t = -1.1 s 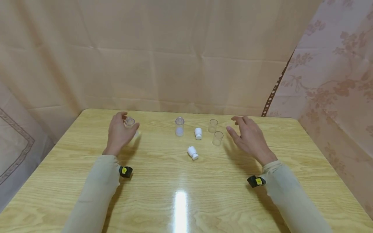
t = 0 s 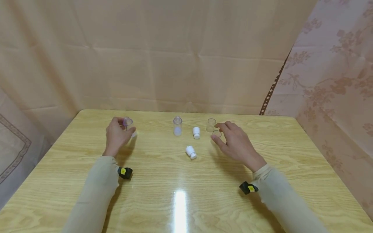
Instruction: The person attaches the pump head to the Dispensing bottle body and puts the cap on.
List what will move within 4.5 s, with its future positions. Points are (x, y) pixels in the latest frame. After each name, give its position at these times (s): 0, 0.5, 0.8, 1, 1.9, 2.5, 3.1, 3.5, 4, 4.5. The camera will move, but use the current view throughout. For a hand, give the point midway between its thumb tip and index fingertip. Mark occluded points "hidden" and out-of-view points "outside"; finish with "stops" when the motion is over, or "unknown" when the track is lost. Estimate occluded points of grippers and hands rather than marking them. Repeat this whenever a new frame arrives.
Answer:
clear dispensing bottle body: (129, 127) (133, 124) (137, 121) (141, 121) (157, 124) (166, 129) (170, 132) (172, 134) (177, 137) (179, 138)
white pump head: (191, 152) (191, 152) (191, 152) (191, 152) (190, 150) (194, 145) (197, 140) (199, 138) (199, 135) (200, 134)
left hand: (130, 125) (135, 122) (139, 120) (143, 119) (160, 123) (168, 129) (173, 132) (175, 134) (181, 137) (182, 140)
right hand: (214, 132) (204, 139) (200, 142) (196, 144) (190, 151) (193, 146) (195, 142) (197, 139) (197, 136) (198, 135)

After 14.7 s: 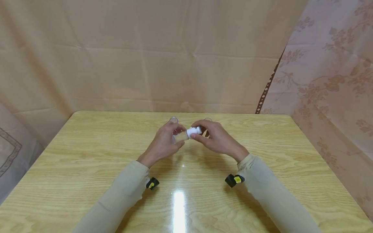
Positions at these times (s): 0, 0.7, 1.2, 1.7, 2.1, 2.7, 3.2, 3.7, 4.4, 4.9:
right hand: (192, 132) (192, 132) (193, 131) (193, 132) (193, 132) (193, 133) (193, 132) (202, 131) (210, 134) (210, 136)

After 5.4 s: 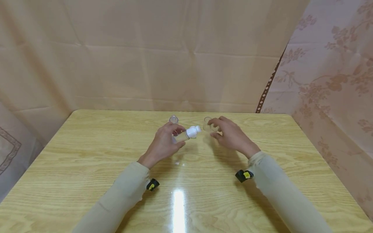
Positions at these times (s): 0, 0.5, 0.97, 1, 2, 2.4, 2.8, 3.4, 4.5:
clear plastic cap: (210, 127) (207, 125) (207, 123) (207, 123) (201, 125) (199, 128) (197, 129) stops
right hand: (209, 130) (211, 122) (211, 121) (211, 121) (204, 124) (203, 125) (201, 127) (199, 129) (198, 130)

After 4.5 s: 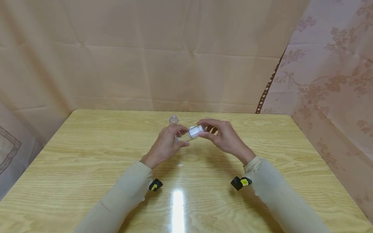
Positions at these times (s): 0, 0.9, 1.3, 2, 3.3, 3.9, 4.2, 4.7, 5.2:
clear dispensing bottle body: (183, 136) (171, 131) (162, 128) (152, 127) (149, 125) stops
white pump head: (195, 131) (178, 122) (164, 115) (150, 115) (147, 114) stops
clear plastic cap: (196, 131) (180, 120) (164, 113) (149, 114) stops
left hand: (190, 138) (175, 131) (164, 124) (152, 122) (149, 108) (166, 111) (172, 117) (175, 122) (175, 123)
right hand: (199, 130) (201, 131) (201, 137) (199, 140) (197, 142) (197, 141) (197, 138) (194, 134) (189, 134)

